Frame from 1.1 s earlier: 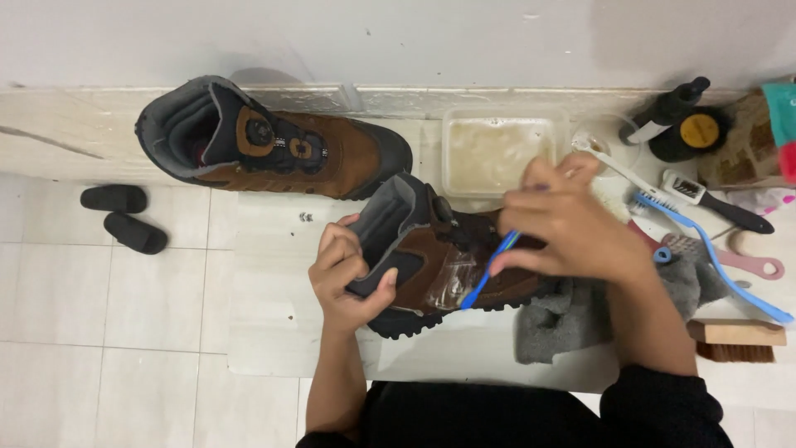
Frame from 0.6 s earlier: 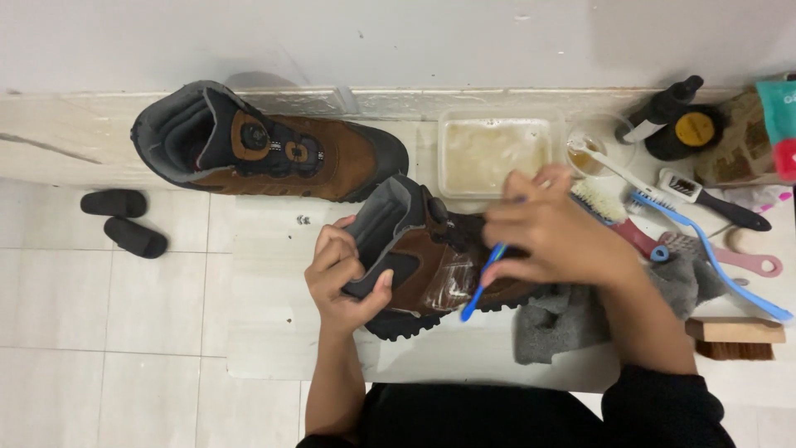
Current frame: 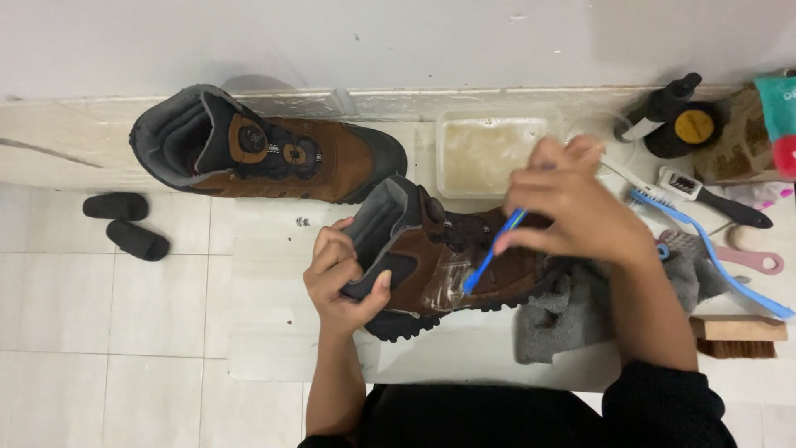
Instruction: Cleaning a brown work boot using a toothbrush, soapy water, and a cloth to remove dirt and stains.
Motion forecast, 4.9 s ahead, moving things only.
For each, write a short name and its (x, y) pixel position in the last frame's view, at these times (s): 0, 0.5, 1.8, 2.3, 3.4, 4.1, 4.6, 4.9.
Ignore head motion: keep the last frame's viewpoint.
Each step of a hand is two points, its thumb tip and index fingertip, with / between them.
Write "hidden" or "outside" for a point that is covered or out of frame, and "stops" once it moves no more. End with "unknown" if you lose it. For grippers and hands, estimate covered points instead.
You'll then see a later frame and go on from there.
blue toothbrush: (495, 250) (486, 260) (514, 224) (463, 262) (498, 229) (485, 262) (491, 238) (491, 233)
right hand: (490, 247)/(515, 220) (481, 253)/(493, 228) (519, 237)/(532, 195) (454, 271)/(476, 235) (493, 229)/(524, 201) (474, 265)/(500, 230) (482, 241)/(504, 213) (479, 234)/(504, 208)

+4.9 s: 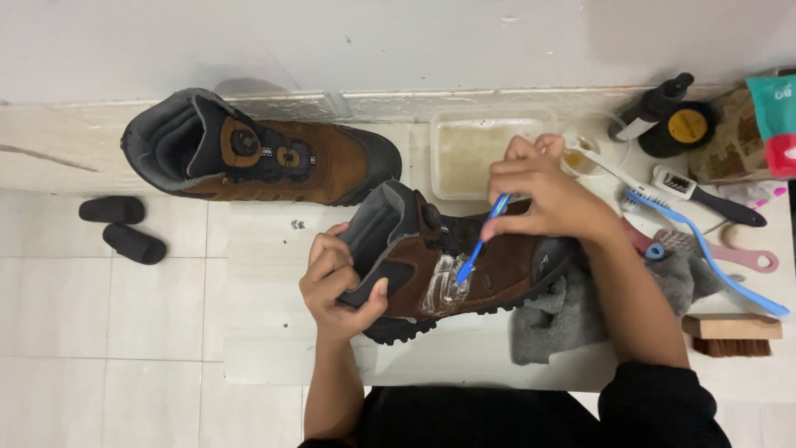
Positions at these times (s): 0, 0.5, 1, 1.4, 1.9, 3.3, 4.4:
blue toothbrush: (485, 236) (491, 236) (481, 248) (479, 264) (541, 153) (475, 256) (493, 254)
right hand: (474, 237)/(499, 211) (482, 240)/(505, 210) (474, 249)/(497, 219) (471, 267)/(491, 232) (545, 162)/(577, 134) (470, 253)/(495, 227) (498, 263)/(506, 228)

